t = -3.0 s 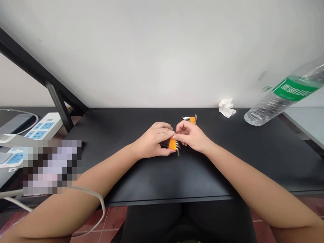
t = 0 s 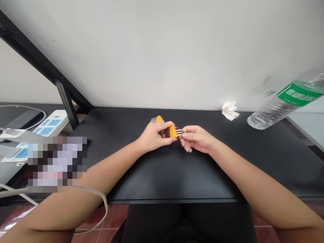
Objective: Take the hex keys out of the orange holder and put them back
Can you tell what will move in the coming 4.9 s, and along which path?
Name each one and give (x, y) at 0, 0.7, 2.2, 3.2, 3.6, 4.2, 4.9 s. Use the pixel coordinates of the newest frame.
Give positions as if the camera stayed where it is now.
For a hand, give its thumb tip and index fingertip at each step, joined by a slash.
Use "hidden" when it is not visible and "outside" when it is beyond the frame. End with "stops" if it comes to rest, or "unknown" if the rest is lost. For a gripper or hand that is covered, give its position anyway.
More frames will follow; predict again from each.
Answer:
orange hex key holder: (173, 132) (168, 129) (172, 132) (175, 135) (168, 130) (164, 132) (127, 140)
large silver hex key: (178, 136) (180, 127) (177, 138) (180, 138) stops
silver hex key: hidden (179, 126) hidden hidden (181, 135) stops
left hand: (176, 140)/(176, 132) (169, 135)/(170, 125) (173, 139)/(173, 125) (176, 141)/(178, 129) (170, 135)/(171, 125) (165, 137)/(165, 129) (132, 143)/(127, 133)
right hand: (181, 135)/(182, 139) (187, 123)/(189, 131) (183, 135)/(179, 131) (181, 129)/(186, 136) (186, 121)/(191, 127) (188, 126)/(195, 131) (187, 128)/(190, 126)

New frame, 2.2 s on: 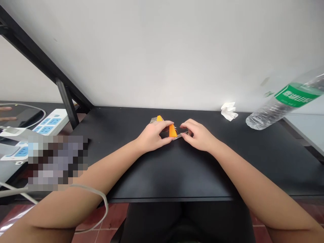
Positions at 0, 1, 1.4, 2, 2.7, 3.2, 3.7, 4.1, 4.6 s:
orange hex key holder: (173, 132) (175, 134) (169, 129) (165, 131) (129, 138) (166, 122) (168, 125) stops
left hand: (173, 138)/(174, 124) (176, 140)/(178, 128) (171, 135)/(171, 125) (166, 137)/(165, 128) (133, 142)/(128, 132) (168, 128)/(166, 117) (169, 130)/(168, 119) stops
right hand: (183, 135)/(179, 131) (182, 129)/(186, 136) (187, 120)/(191, 127) (188, 126)/(195, 131) (187, 128)/(190, 126) (192, 129)/(190, 131) (190, 129)/(189, 131) (192, 127)/(192, 129) (197, 126)/(192, 125)

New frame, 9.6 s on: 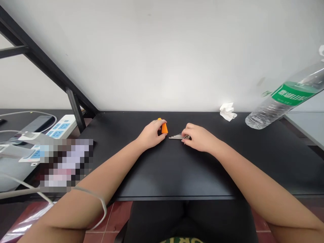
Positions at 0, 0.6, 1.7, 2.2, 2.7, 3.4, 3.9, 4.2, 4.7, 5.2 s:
orange hex key holder: (165, 129) (164, 129) (167, 133) (169, 133) (166, 129) (166, 131) (170, 134) (168, 132) stops
large silver hex key: (176, 138) (176, 137) (176, 135) (175, 136) (169, 136) (170, 135) hidden hidden hidden hidden
left hand: (165, 134)/(167, 123) (165, 135)/(166, 124) (168, 138)/(169, 127) (171, 139)/(170, 127) (167, 135)/(169, 123) (167, 136)/(167, 124) (171, 139)/(173, 128) (169, 136)/(170, 125) stops
right hand: (184, 140)/(184, 139) (185, 136)/(186, 140) (186, 133)/(185, 139) (180, 136)/(178, 139) (187, 136)/(186, 139) (185, 132)/(183, 135) (175, 137)/(177, 137) (183, 134)/(183, 135) (188, 135)/(190, 138) (185, 137)/(184, 138)

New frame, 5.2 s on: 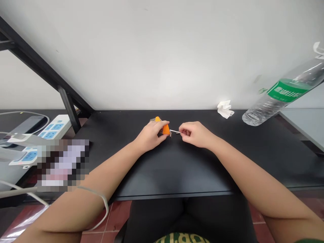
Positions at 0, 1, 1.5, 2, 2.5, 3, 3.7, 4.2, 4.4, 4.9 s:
orange hex key holder: (166, 130) (168, 131) (167, 131) (172, 136) (165, 129) (166, 131) (168, 133) (172, 136) (171, 135) (167, 132)
small silver hex key: hidden hidden hidden hidden (183, 132) (177, 131) (176, 133) (176, 135) hidden hidden
left hand: (166, 134)/(169, 123) (169, 135)/(171, 125) (168, 135)/(170, 124) (174, 139)/(177, 129) (165, 134)/(168, 122) (166, 136)/(169, 125) (168, 137)/(171, 126) (172, 139)/(176, 130) (171, 138)/(174, 129) (167, 137)/(171, 125)
right hand: (184, 135)/(183, 136) (183, 136)/(183, 136) (183, 134)/(184, 135) (171, 134)/(177, 135) (191, 134)/(192, 137) (184, 137)/(184, 136) (182, 137)/(182, 137) (174, 135)/(178, 136) (174, 130)/(180, 134) (188, 131)/(186, 131)

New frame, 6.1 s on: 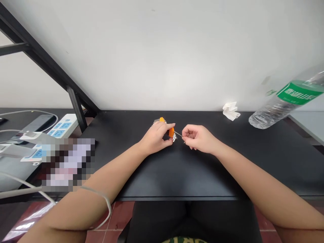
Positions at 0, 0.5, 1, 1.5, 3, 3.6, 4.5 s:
right hand: (184, 141)/(185, 139) (185, 139)/(185, 138) (178, 128)/(183, 132) (176, 135)/(181, 137) (188, 136)/(189, 136) (187, 136)/(188, 137) (190, 137)/(190, 138)

